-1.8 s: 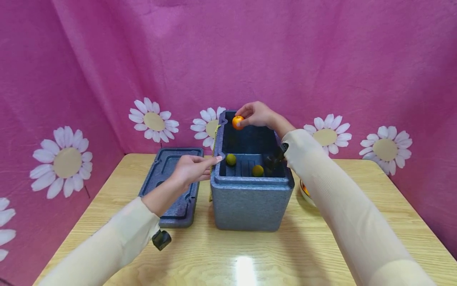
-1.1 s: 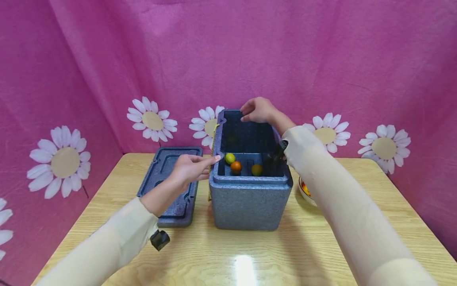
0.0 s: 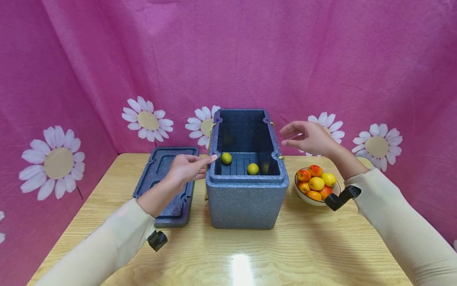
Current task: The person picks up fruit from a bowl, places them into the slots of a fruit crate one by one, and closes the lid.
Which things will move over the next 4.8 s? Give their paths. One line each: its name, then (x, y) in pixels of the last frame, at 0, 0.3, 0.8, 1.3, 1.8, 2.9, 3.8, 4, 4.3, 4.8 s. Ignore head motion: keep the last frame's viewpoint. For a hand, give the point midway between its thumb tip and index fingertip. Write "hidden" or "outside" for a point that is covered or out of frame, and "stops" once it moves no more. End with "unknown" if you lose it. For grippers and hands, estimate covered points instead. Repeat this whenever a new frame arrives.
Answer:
yellow lemon: (328, 180) (328, 180) (328, 180) (328, 180) (327, 180) (325, 172) (312, 161) (310, 159) (307, 157) (302, 152)
right hand: (283, 140) (295, 154) (314, 167) (323, 177) (323, 179) (321, 170) (309, 160) (307, 159) (304, 157) (299, 151)

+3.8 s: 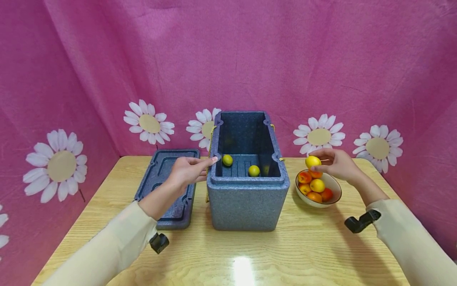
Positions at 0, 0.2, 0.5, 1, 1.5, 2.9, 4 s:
yellow lemon: (313, 162) (311, 161) (307, 158) (303, 153) (296, 147) (271, 122) (239, 111)
right hand: (309, 162) (308, 160) (304, 158) (299, 153) (293, 147) (271, 123) (239, 113)

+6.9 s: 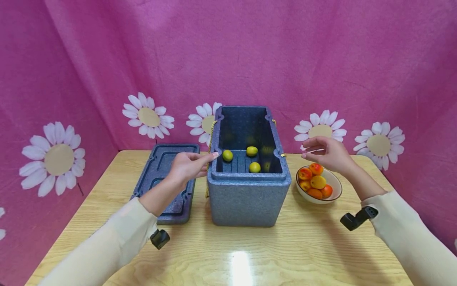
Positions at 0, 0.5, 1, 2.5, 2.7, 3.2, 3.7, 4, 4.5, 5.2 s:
small red-orange apple: (316, 169) (316, 169) (316, 169) (316, 167) (317, 166) (317, 164) (314, 157) (309, 151) (299, 140) (284, 124)
right hand: (301, 150) (313, 163) (312, 167) (313, 166) (314, 165) (313, 162) (311, 156) (306, 151) (297, 140) (283, 125)

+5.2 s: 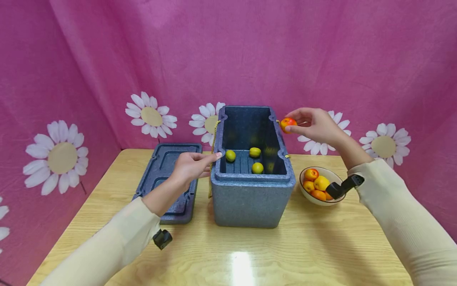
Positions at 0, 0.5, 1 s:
small red-orange apple: (288, 125) (277, 123) (267, 120)
right hand: (287, 125) (277, 123) (267, 120)

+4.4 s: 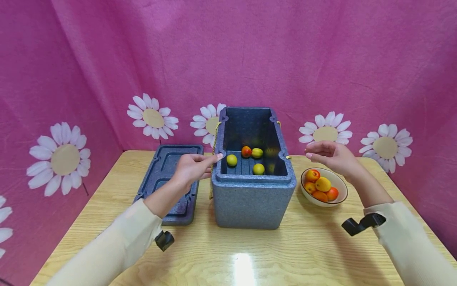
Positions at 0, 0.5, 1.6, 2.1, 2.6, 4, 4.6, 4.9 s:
yellow lemon: (323, 184) (323, 184) (324, 184) (325, 182) (325, 172) (296, 135) (281, 123) (274, 119)
right hand: (306, 152) (317, 169) (319, 182) (319, 178) (319, 169) (293, 134) (280, 122) (274, 118)

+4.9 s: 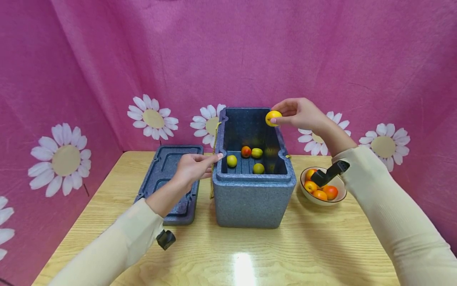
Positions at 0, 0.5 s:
yellow lemon: (273, 118) (261, 109)
right hand: (273, 118) (262, 110)

